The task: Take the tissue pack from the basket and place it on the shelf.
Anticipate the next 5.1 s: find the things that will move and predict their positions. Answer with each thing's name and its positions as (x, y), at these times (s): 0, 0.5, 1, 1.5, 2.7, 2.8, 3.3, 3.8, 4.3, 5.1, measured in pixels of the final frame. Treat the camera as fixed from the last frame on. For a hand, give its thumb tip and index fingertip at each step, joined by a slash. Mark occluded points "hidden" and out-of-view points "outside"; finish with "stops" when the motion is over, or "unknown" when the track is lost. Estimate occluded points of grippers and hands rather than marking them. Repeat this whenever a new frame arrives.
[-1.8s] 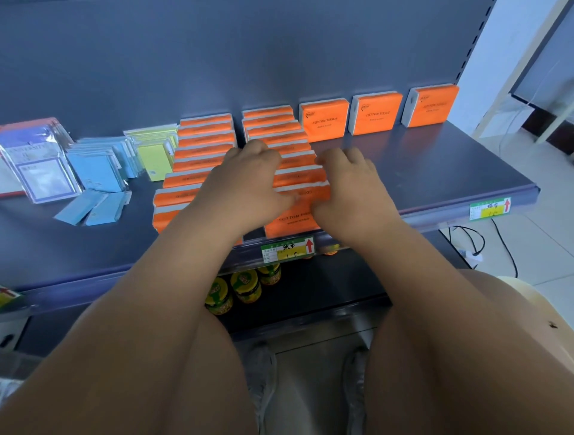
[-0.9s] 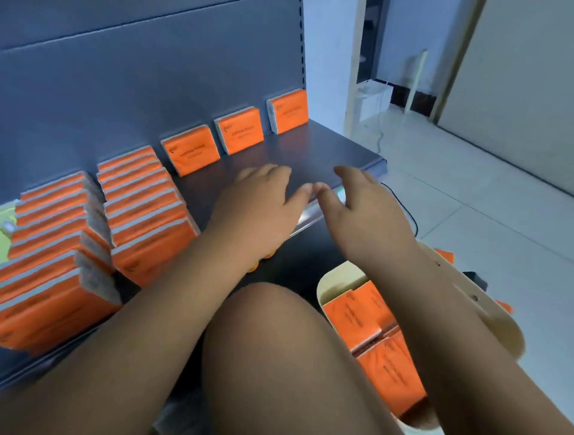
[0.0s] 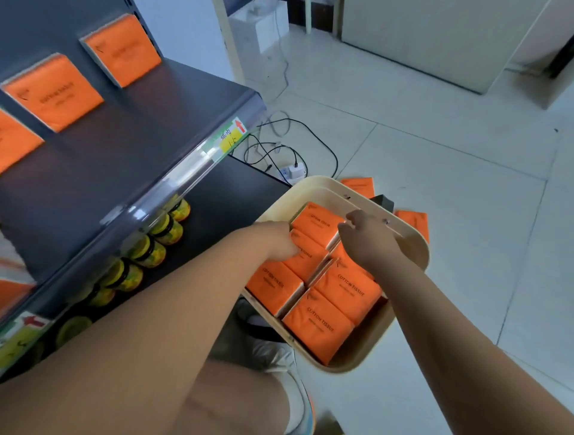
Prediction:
orange tissue pack: (275, 287) (280, 291) (275, 289) (159, 190) outside outside outside outside outside outside
orange tissue pack: (348, 287) (346, 293) (336, 277) (225, 143) outside outside (6, 101) (8, 119) (11, 146) outside
left hand: (300, 248)/(291, 243) (286, 278)/(283, 264) (279, 280)/(279, 260) (155, 178)/(154, 157) outside outside outside outside outside outside
right hand: (344, 222)/(347, 215) (342, 279)/(351, 274) (341, 266)/(339, 259) (240, 142)/(222, 116) outside (5, 71)/outside (15, 87)/outside (8, 100)/outside (23, 131)/(12, 98) (7, 136)/(0, 127)

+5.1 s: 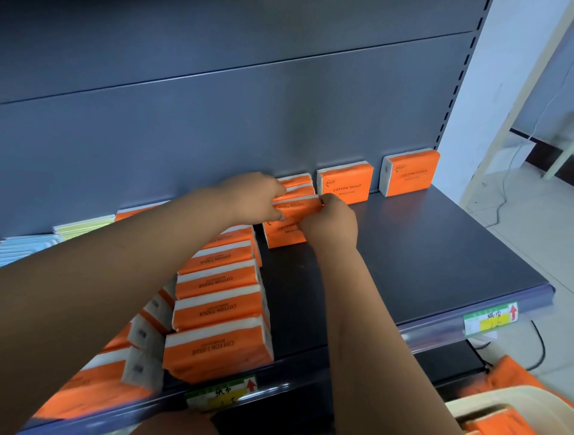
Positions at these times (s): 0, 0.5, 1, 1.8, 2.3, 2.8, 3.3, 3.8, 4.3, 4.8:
left hand: (284, 218)/(273, 201) (291, 194)/(273, 193) (391, 254)/(353, 256) outside outside outside outside outside outside outside
right hand: (312, 218)/(310, 208) (321, 198)/(330, 189) (446, 271)/(451, 248) outside outside outside outside outside outside outside

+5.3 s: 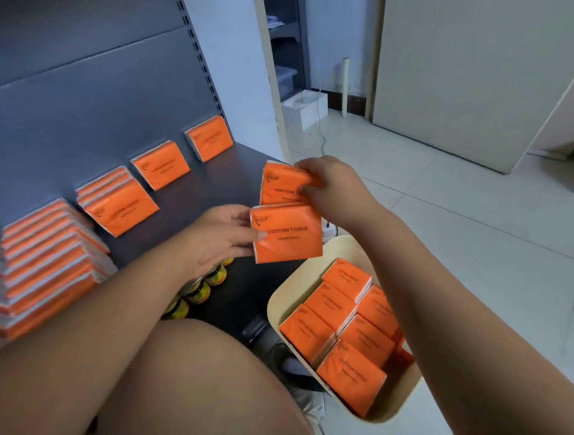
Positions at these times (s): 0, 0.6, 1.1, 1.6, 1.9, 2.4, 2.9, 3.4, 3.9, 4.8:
orange tissue pack: (287, 232) (190, 223) (138, 211) (125, 218) (121, 219) (126, 215) (124, 211) (110, 199) (117, 202) (117, 202)
orange tissue pack: (285, 184) (176, 169) (129, 150) (120, 167) (123, 169) (139, 172) (146, 187) (141, 217) (131, 220) (135, 225)
left hand: (263, 239)/(267, 222) (169, 216)/(165, 201) (127, 211)/(121, 199) (105, 214)/(104, 204) (87, 221)/(95, 200) (94, 222)/(94, 208) (92, 222)/(91, 205) (73, 219)/(83, 210) (112, 206)/(97, 207) (121, 194)/(108, 208)
right hand: (308, 187)/(294, 167) (198, 169)/(186, 145) (158, 148)/(143, 129) (152, 165)/(133, 149) (151, 166)/(131, 152) (163, 165)/(148, 155) (169, 172)/(150, 167) (158, 198)/(146, 180) (148, 204)/(145, 186) (136, 193)/(143, 186)

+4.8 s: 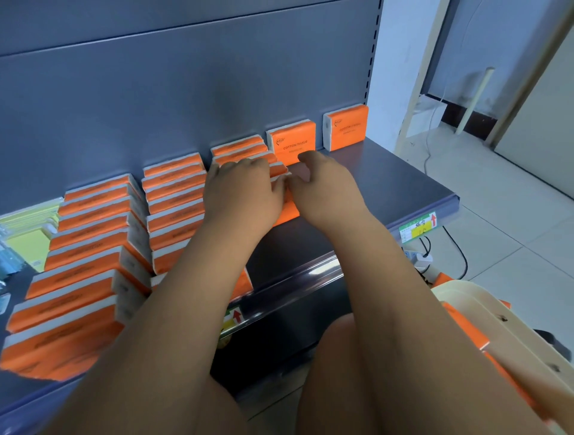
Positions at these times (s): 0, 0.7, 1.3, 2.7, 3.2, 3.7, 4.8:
orange tissue pack: hidden (437, 358) (437, 358) (441, 365) (445, 342) (462, 244) (272, 201)
orange tissue pack: hidden outside outside outside (493, 421) (538, 310) (327, 220)
left hand: (282, 172)/(260, 183) (455, 211)/(423, 178) (515, 328)/(489, 300) (431, 372)/(425, 347) (441, 341)/(437, 326) (462, 242)/(477, 209) (264, 195)/(265, 170)
right hand: (296, 175)/(299, 168) (474, 211)/(474, 192) (554, 329)/(550, 310) outside/(458, 423) (501, 420)/(493, 389) (571, 324)/(551, 290) (344, 209)/(338, 191)

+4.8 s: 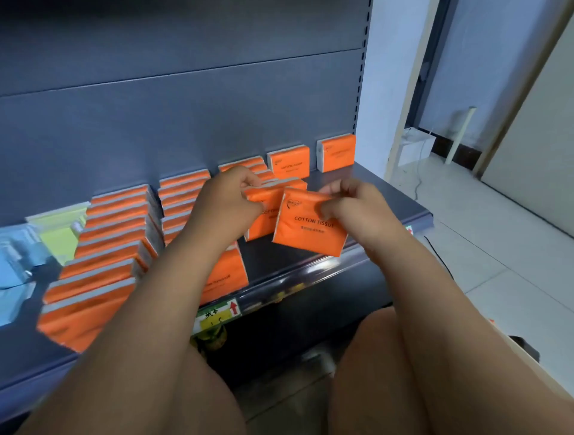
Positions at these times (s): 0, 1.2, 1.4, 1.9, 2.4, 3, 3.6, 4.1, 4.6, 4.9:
orange tissue pack: (267, 208) (267, 224) (270, 211) stops
orange tissue pack: (310, 222) (303, 225) (294, 232) (280, 234) (273, 236) (273, 231) (271, 238) stops
left hand: (260, 202)/(262, 181) (247, 216)/(253, 207) (240, 214)/(252, 207) (263, 206)/(258, 212) (256, 235)/(256, 204) (247, 228)/(253, 204) (276, 225)/(266, 204) (381, 214)/(363, 193) (477, 302)/(454, 282) (450, 355)/(428, 332)
right hand: (325, 214)/(320, 199) (323, 220)/(307, 209) (314, 228)/(294, 214) (298, 228)/(292, 209) (287, 233)/(280, 202) (285, 230)/(279, 196) (297, 214)/(295, 203) (393, 225)/(406, 207) (496, 309)/(506, 299) (509, 362)/(515, 354)

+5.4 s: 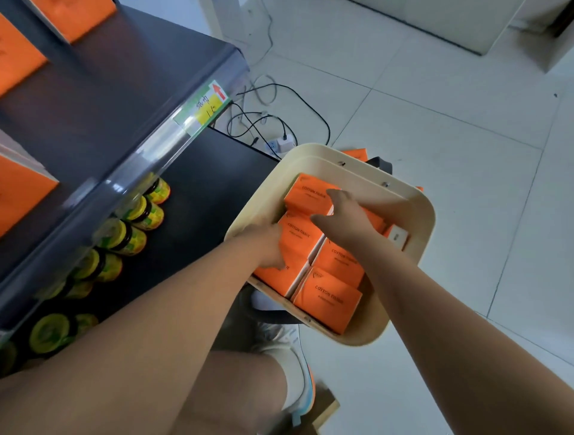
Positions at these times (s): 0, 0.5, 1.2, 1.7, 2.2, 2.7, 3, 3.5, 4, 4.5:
orange tissue pack: (281, 272) (285, 271) (279, 245) (234, 221) (25, 111) hidden outside outside outside outside
orange tissue pack: (310, 196) (306, 201) (298, 205) (270, 146) (173, 18) outside outside outside outside outside
left hand: (282, 265)/(279, 241) (278, 272)/(289, 245) (283, 251)/(274, 233) (232, 217)/(228, 200) (105, 120)/(95, 77) outside outside outside outside outside
right hand: (315, 216)/(330, 189) (315, 212)/(333, 195) (315, 214)/(314, 198) (306, 150)/(293, 126) (254, 42)/outside outside outside outside outside outside

